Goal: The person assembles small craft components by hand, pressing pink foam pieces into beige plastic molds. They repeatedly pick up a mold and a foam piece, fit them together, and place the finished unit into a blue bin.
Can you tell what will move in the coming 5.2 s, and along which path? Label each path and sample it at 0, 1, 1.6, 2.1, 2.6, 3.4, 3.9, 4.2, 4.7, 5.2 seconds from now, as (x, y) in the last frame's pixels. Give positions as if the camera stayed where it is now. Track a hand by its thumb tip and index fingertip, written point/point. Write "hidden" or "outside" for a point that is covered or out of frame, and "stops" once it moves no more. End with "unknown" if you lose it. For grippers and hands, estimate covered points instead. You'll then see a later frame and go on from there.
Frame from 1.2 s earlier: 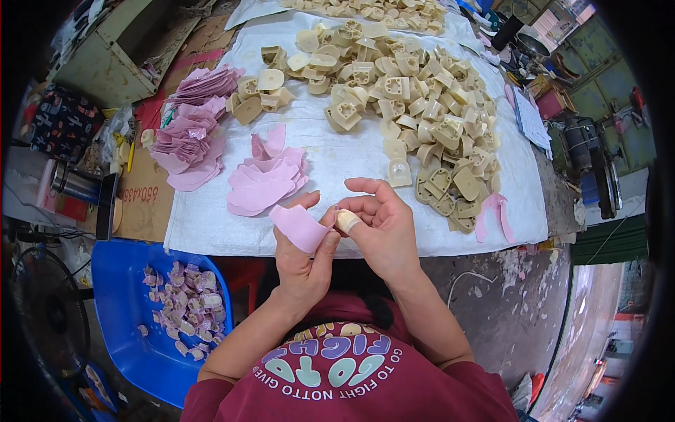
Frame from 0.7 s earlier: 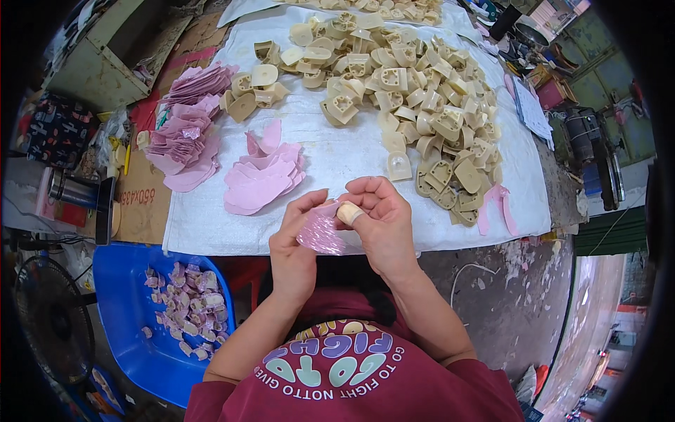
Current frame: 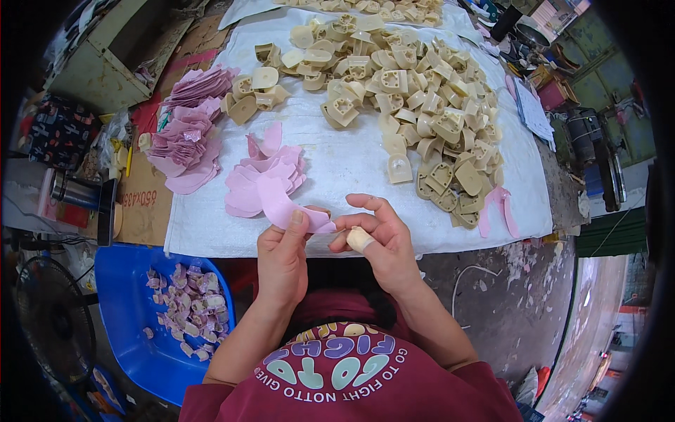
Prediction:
curved pink foam piece: (287, 210) (345, 228) (366, 217) (516, 210) (506, 213) stops
left hand: (297, 212)/(319, 213) (345, 243)/(351, 248) (365, 270)/(370, 262) (350, 258)/(350, 246) (344, 261)/(345, 249) (367, 261)/(367, 238) (328, 256)/(334, 251) (311, 241)/(321, 236) (331, 268)/(332, 261) (322, 258)/(321, 255)
right hand: (349, 234)/(349, 203) (357, 223)/(358, 199) (375, 206)/(380, 179) (520, 206)/(526, 205) (512, 208)/(515, 205) (419, 222)/(446, 185) (342, 248)/(351, 201) (343, 250)/(354, 199) (342, 254)/(360, 210) (335, 250)/(339, 202)

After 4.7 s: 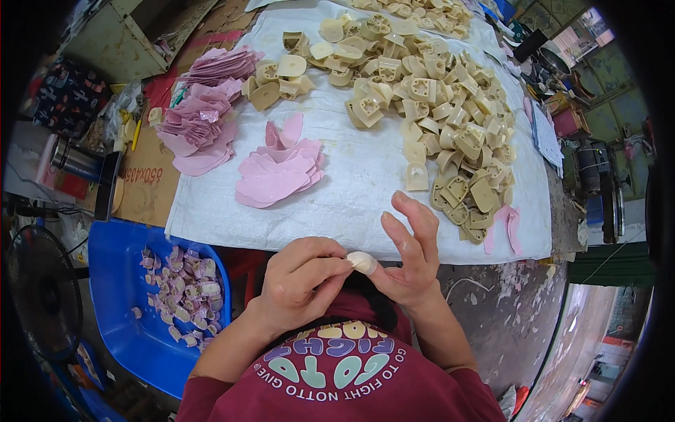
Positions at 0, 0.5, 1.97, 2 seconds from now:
left hand: (343, 269)/(347, 264) (335, 259)/(335, 256) (340, 252)/(354, 235) (340, 254)/(353, 235)
right hand: (357, 257)/(382, 216) (348, 252)/(360, 204) (350, 233)/(365, 192) (353, 229)/(370, 189)

